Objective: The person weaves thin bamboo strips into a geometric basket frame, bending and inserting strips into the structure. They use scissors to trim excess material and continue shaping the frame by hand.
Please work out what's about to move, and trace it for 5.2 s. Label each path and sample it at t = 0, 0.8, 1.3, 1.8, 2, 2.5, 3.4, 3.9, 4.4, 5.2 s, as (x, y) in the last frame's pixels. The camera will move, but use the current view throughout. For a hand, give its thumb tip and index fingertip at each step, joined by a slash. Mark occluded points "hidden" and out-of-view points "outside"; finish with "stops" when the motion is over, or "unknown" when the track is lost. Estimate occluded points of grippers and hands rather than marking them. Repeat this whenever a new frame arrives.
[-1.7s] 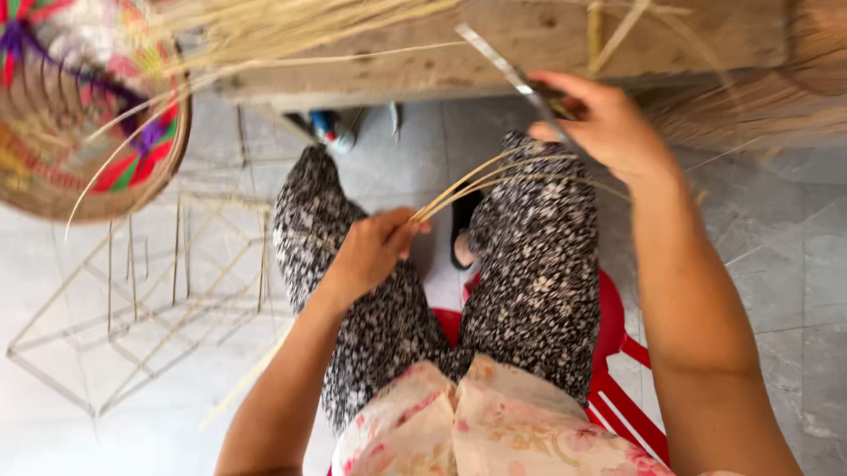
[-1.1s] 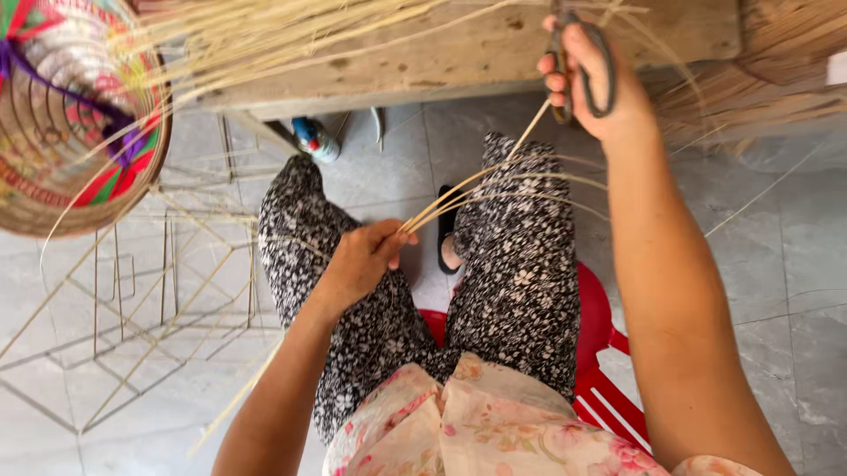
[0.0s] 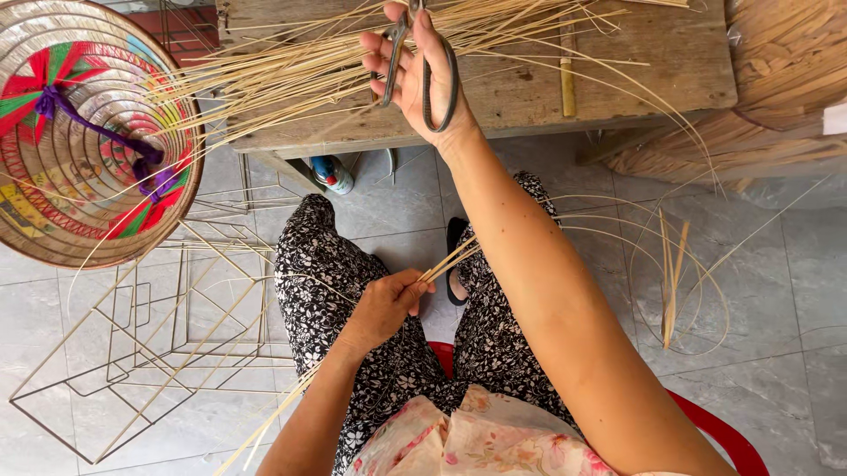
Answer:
metal scissors: (417, 46) (434, 47) (345, 72) (280, 101) (283, 137) (339, 160) (439, 255) (449, 310) (435, 330) (432, 339)
small bunch of thin bamboo strips: (423, 279) (424, 281) (425, 277) (419, 261) (349, 279) (335, 239) (339, 131) (397, 266) (395, 294) (398, 309)
left hand: (424, 283)/(431, 289) (423, 285)/(430, 291) (428, 281)/(433, 286) (424, 260)/(422, 264) (403, 218)/(400, 214) (394, 178)/(373, 143) (339, 139)/(353, 149) (395, 270)/(406, 276) (394, 302)/(410, 300) (403, 314)/(416, 322)
right hand: (433, 22)/(391, 8) (467, 16)/(432, 17) (352, 60)/(328, 55) (303, 79)/(284, 78) (317, 110)/(290, 112) (359, 141)/(330, 152) (441, 274)/(425, 243) (444, 320)/(438, 287) (431, 338)/(435, 318) (430, 348)/(435, 324)

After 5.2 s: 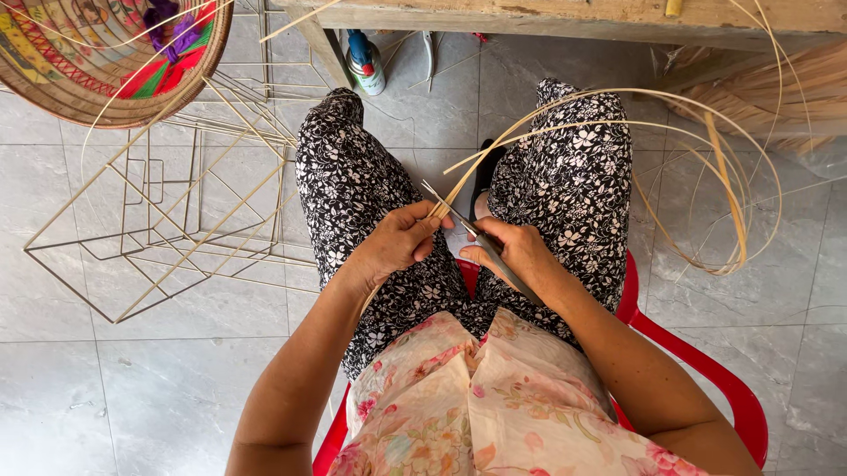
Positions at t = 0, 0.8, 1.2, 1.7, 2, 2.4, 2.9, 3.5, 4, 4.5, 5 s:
metal scissors: (479, 241) (499, 241) (730, 42) outside outside stops
small bunch of thin bamboo strips: (434, 214) (421, 225) (397, 216) (430, 163) (500, 123) (518, 167) (369, 141) (371, 95) (413, 174) (406, 177) (389, 184)
long curved bamboo strip lengths: hidden (739, 127) (739, 127) (739, 127) (739, 127) (685, 82) (616, 158) (725, 210) (526, 279) (566, 297) (554, 283)
left hand: (439, 220)/(450, 231) (430, 222)/(446, 234) (409, 207)/(426, 221) (459, 119)/(475, 144) (552, 50)/(569, 62) (477, 233)/(488, 246) (399, 205)/(424, 216) (402, 174)/(423, 171) (446, 198)/(457, 167) (436, 204)/(456, 203) (419, 207)/(439, 206)
right hand: (462, 259)/(468, 237) (490, 264)/(491, 232) (683, 67)/(695, 50) (605, 19)/outside (438, 239)/(426, 222) (675, 113)/(666, 91) (599, 164)/(596, 170) (691, 229)/(664, 225) (510, 293)/(506, 302) (595, 156)/(584, 149) (555, 186)/(540, 182)

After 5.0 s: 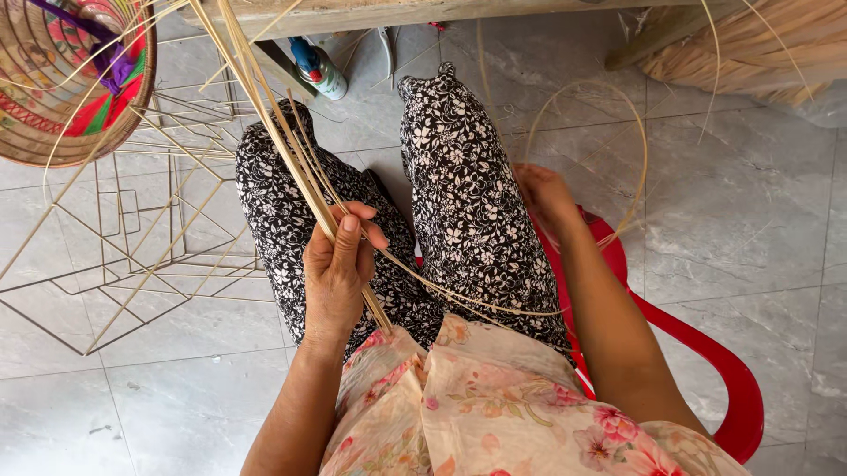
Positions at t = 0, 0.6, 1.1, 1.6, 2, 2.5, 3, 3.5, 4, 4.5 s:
small bunch of thin bamboo strips: (315, 198) (323, 196) (277, 203) (350, 197) (297, 186) (297, 194) (335, 188) (334, 187) (341, 185) (320, 143)
long curved bamboo strip lengths: (450, 294) (501, 296) (455, 319) (324, 398) (266, 331) (284, 350) (92, 402) (122, 371) (110, 389) (338, 256)
left hand: (349, 218)/(373, 214) (356, 212)/(374, 215) (321, 211)/(339, 210) (398, 235)/(421, 232) (346, 215)/(366, 195) (349, 203)/(359, 158) (392, 224)/(406, 181) (392, 222)/(404, 182) (387, 222)/(404, 184) (343, 161)/(372, 140)
right hand: (520, 171)/(505, 169) (555, 254)/(538, 251) (634, 245)/(622, 242) (463, 183)/(441, 158) (410, 240)/(393, 218) (453, 279)/(435, 258) (377, 148)/(330, 119) (381, 176)/(342, 146) (383, 176)/(348, 152) (443, 226)/(418, 217)

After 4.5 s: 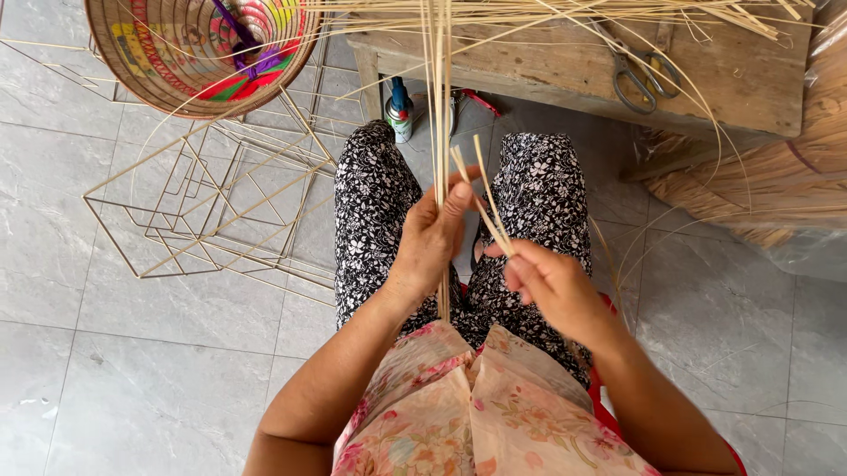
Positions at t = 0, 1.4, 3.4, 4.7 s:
small bunch of thin bamboo strips: (441, 172) (527, 158) (841, 262) (614, 99)
long curved bamboo strip lengths: (506, 245) (635, 207) hidden hidden
left hand: (459, 190)/(478, 182) (539, 185)/(544, 171) (142, 150)/(168, 166) (582, 115)/(591, 135)
right hand: (513, 265)/(492, 252) (504, 233)/(516, 229) outside outside

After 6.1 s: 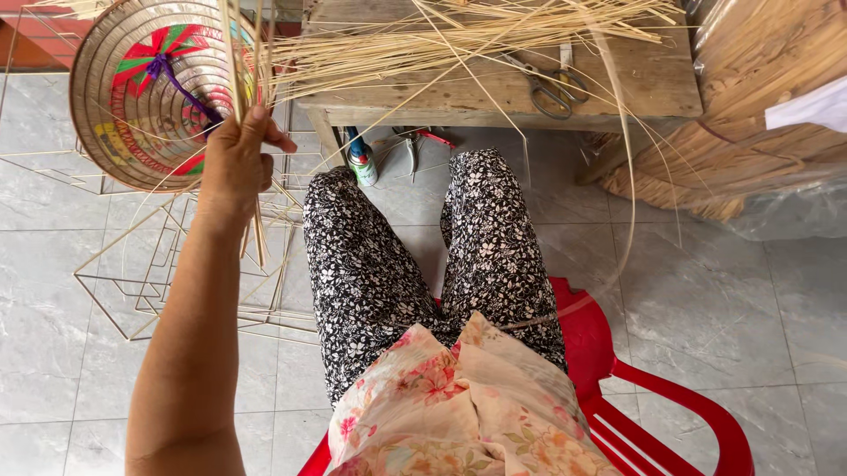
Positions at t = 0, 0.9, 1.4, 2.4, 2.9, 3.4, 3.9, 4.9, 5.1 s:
small bunch of thin bamboo strips: (247, 106) (363, 181) (361, 175) (392, 144) (472, 63) (489, 75) (492, 93) (499, 118) (493, 152)
left hand: (255, 104)/(273, 132) (364, 180)/(386, 209) (353, 185)/(378, 209) (379, 209)/(391, 209) (462, 118)/(467, 127) (468, 134)/(464, 148) (467, 139)/(471, 140) (405, 214)/(401, 232) (352, 266)/(342, 278)
right hand: (687, 225)/(681, 218) (413, 116)/(404, 117) (351, 180)/(341, 112) (349, 132)/(341, 132) (434, 31)/(428, 34) (446, 52)/(442, 72) (447, 54)/(440, 81) (492, 87)/(471, 103) (514, 105)/(491, 119)

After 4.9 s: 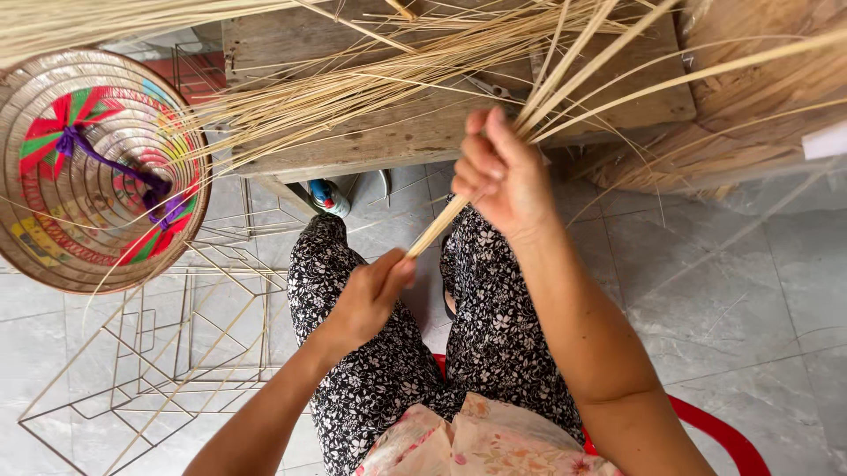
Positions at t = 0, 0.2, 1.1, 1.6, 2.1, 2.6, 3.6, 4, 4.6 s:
metal scissors: (500, 93) (500, 93) (500, 93) (500, 93) (500, 93) (519, 93) (501, 225) (412, 295) (406, 301)
small bunch of thin bamboo strips: (510, 145) (504, 181) (427, 306) (432, 275) (401, 269) (374, 269) (353, 266) (362, 279) (362, 278)
left hand: (408, 264)/(405, 280) (354, 322)/(345, 333) (391, 304)/(416, 266) (442, 277)/(443, 298) (401, 282)/(409, 302) (379, 276)/(392, 296) (360, 273)/(373, 289) (366, 282)/(384, 300) (365, 281)/(386, 298)
right hand: (499, 112)/(474, 135) (527, 131)/(501, 152) (396, 308)/(403, 347) (396, 341)/(391, 331) (526, 138)/(521, 123) (532, 123)/(539, 95) (533, 244)/(516, 205) (451, 292)/(435, 270) (455, 299)/(441, 275)

